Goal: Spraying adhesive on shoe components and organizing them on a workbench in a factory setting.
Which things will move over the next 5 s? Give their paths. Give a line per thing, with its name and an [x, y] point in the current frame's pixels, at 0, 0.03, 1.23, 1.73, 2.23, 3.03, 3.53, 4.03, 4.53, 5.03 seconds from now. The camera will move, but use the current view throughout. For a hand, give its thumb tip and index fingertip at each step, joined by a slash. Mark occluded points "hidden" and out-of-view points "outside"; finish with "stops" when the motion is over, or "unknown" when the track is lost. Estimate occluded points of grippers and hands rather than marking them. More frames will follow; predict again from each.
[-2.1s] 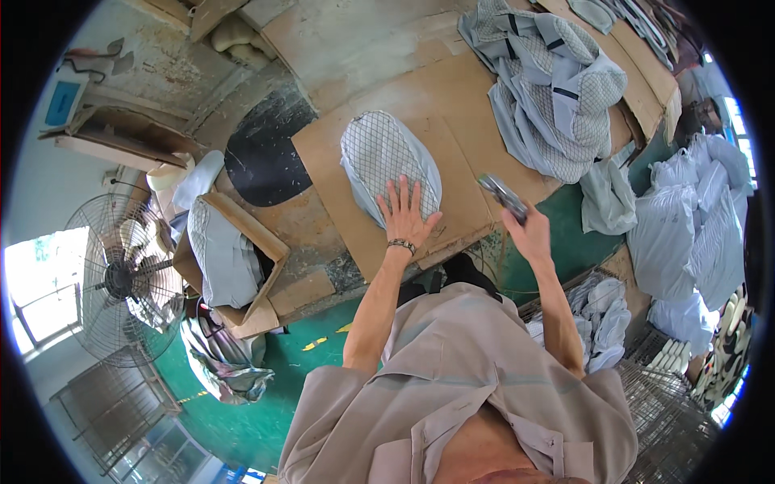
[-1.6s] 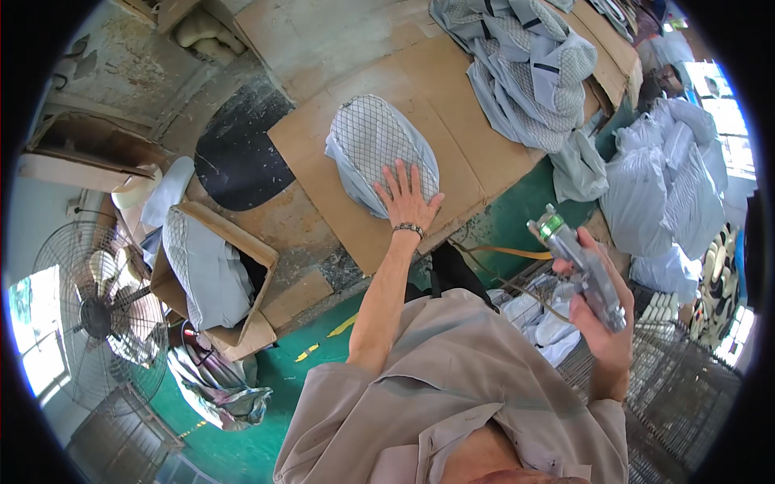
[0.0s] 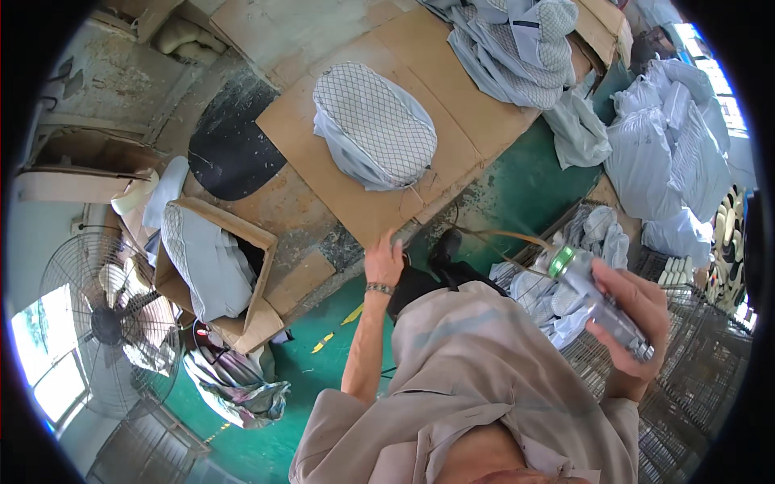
metal spray gun with green collar: [597, 300] [599, 301] [627, 266] [634, 252] [633, 244] [645, 239] [639, 246] [654, 219] [658, 176] [661, 167]
left hand: [398, 241]/[392, 228] [394, 247]/[389, 236] [391, 186]/[384, 182] [373, 227]/[368, 225] [369, 196]/[367, 197] [385, 186]/[385, 190] [386, 184]/[387, 191] [364, 192]/[375, 196] [379, 185]/[381, 195] [372, 167]/[374, 171]
right hand: [584, 337]/[597, 263] [590, 336]/[600, 264] [622, 297]/[622, 236] [636, 276]/[628, 228] [640, 268]/[627, 219] [648, 264]/[640, 215] [638, 268]/[632, 220] [671, 238]/[644, 202] [661, 192]/[652, 151] [674, 188]/[647, 149]

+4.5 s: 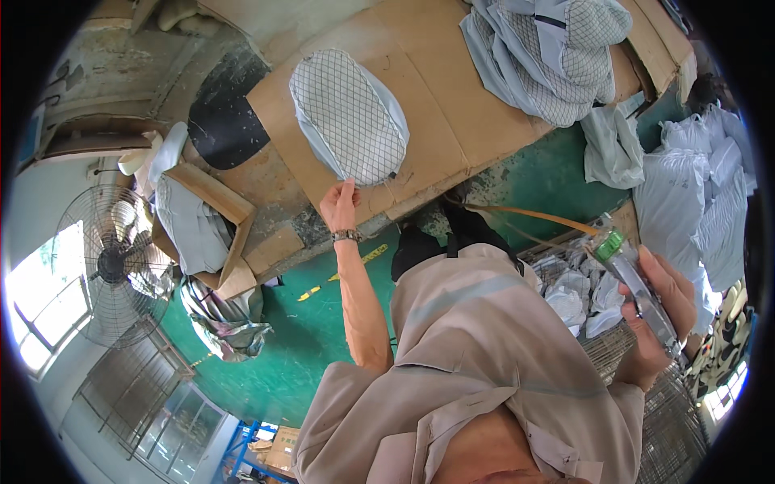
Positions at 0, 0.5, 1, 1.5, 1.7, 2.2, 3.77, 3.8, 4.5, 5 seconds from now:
metal spray gun with green collar: [633, 284] [647, 272] [625, 253] [620, 240] [615, 233] [559, 272] [437, 369] [437, 375] [491, 378] [534, 374]
gray shoe upper with mesh-patterned sole: [350, 117] [348, 108] outside outside stops
left hand: [348, 177]/[352, 185] [335, 163]/[339, 166] unknown
right hand: [624, 309]/[645, 245] [648, 310]/[642, 238] [615, 270]/[635, 225] [620, 264]/[629, 211] [623, 262]/[619, 202] [560, 299]/[562, 234] [415, 395]/[463, 333] [420, 394]/[471, 331] [484, 400]/[509, 345] [521, 400]/[538, 347]

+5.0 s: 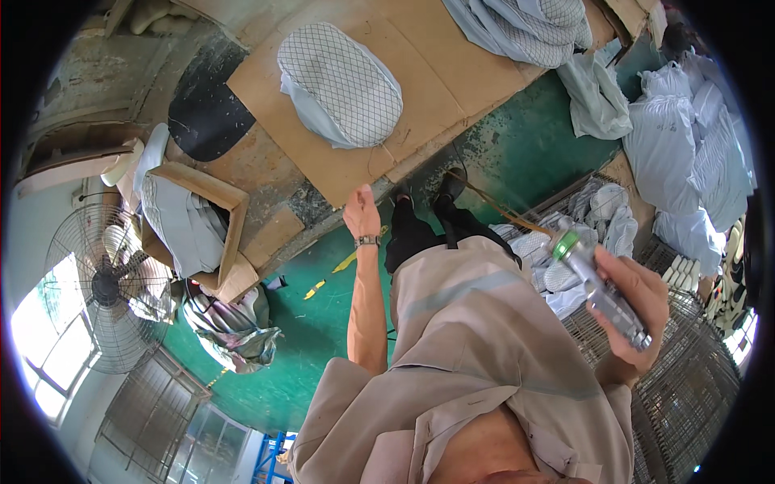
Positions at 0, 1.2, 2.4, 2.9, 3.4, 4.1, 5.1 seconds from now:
metal spray gun with green collar: [599, 288] [614, 290] [619, 220] [639, 177] [628, 185] [629, 158] [542, 189]
gray shoe upper with mesh-patterned sole: [340, 85] [340, 85] [333, 93] [327, 52] hidden outside outside
left hand: [367, 187]/[364, 191] [345, 148]/[344, 154] [339, 156]/[338, 160] [291, 108]/[289, 106] unknown
right hand: [591, 324]/[596, 256] [608, 332]/[611, 268] [654, 268]/[610, 185] [649, 215]/[633, 141] [626, 211]/[632, 153] [639, 195]/[627, 126] [567, 225]/[534, 138]

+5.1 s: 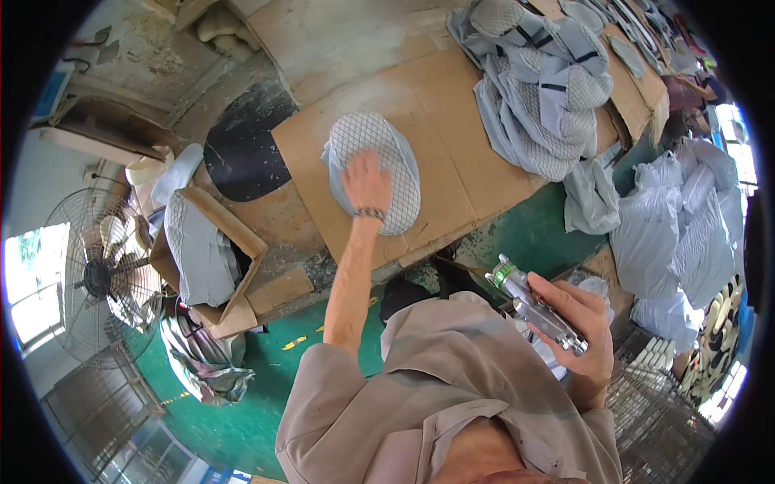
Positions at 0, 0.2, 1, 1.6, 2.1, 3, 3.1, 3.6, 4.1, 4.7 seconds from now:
metal spray gun with green collar: [535, 307] [528, 308] [539, 282] [526, 302] [505, 339] [503, 361] [502, 364] [526, 355] [546, 369] [566, 361]
left hand: [391, 172]/[372, 149] [364, 123]/[339, 96] [388, 163]/[368, 136] [403, 172]/[377, 147] [412, 205]/[387, 179] [420, 235]/[395, 204] [418, 237]/[396, 206] [387, 279]/[387, 278] [360, 320]/[364, 327] [371, 302]/[373, 302]
right hand: [548, 331]/[537, 274] [529, 327]/[527, 276] [551, 303]/[536, 248] [542, 327]/[527, 260] [499, 359]/[508, 304] [493, 380]/[527, 312] [485, 397]/[515, 330] [511, 374]/[539, 321] [535, 392]/[552, 341] [563, 377]/[571, 336]

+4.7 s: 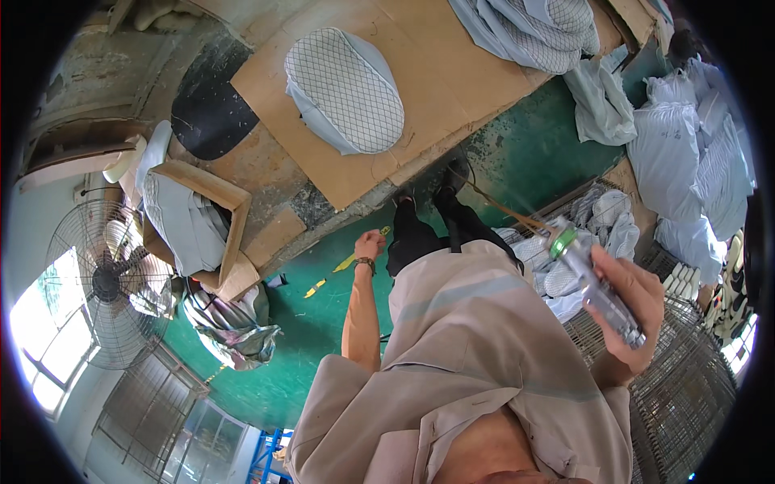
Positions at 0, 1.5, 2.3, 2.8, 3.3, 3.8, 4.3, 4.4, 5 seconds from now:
metal spray gun with green collar: [596, 286] [621, 264] [556, 288] [580, 290] [604, 232] [592, 197] [594, 187] [587, 188] [470, 81]
gray shoe upper with mesh-patterned sole: [345, 91] [345, 91] [345, 91] [345, 91] [345, 91] [323, 78] [336, 51] [326, 56] [330, 18]
left hand: [377, 231]/[379, 231] [357, 148]/[354, 158] [364, 145]/[359, 152] [349, 156]/[354, 155] [362, 149]/[354, 158] [320, 130]/[320, 136] [284, 78]/[283, 88] [292, 53]/[290, 64] [264, 9]/[265, 19]
right hand: [593, 307]/[600, 250] [613, 285]/[626, 221] [515, 348]/[541, 239] [563, 335]/[577, 239] [602, 250]/[600, 184] [623, 227]/[599, 152] [605, 198]/[605, 144] [601, 196]/[598, 143] [494, 100]/[490, 59]

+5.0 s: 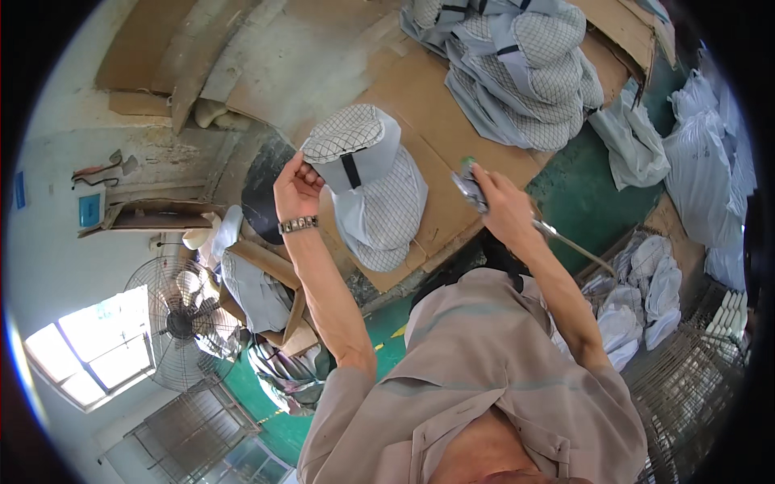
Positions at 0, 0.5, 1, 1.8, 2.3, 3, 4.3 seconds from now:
metal spray gun with green collar: [470, 185] [502, 195] [502, 195] [502, 195] [502, 195] [502, 195] hidden
gray shoe upper with mesh-patterned sole: [351, 145] [360, 134] [284, 80] outside [425, 26] stops
gray shoe upper with mesh-patterned sole: [380, 215] [396, 212] [566, 176] [596, 191] [587, 184] [533, 197] [307, 241]
gray shoe upper with mesh-patterned sole: hidden hidden [436, 194] [436, 194] [453, 189] [371, 215] [358, 229]
left hand: [297, 153]/[299, 162] [311, 147]/[313, 157] [236, 68]/[241, 68] [423, 12]/[429, 23] [445, 188]/[429, 163] [352, 222]/[337, 221] [371, 197]/[352, 183]
right hand: [489, 201]/[479, 166] [384, 187]/[381, 168] [619, 209]/[608, 181] [626, 249]/[620, 211] [627, 228]/[620, 197] [604, 220]/[589, 183] [398, 196]/[374, 149]

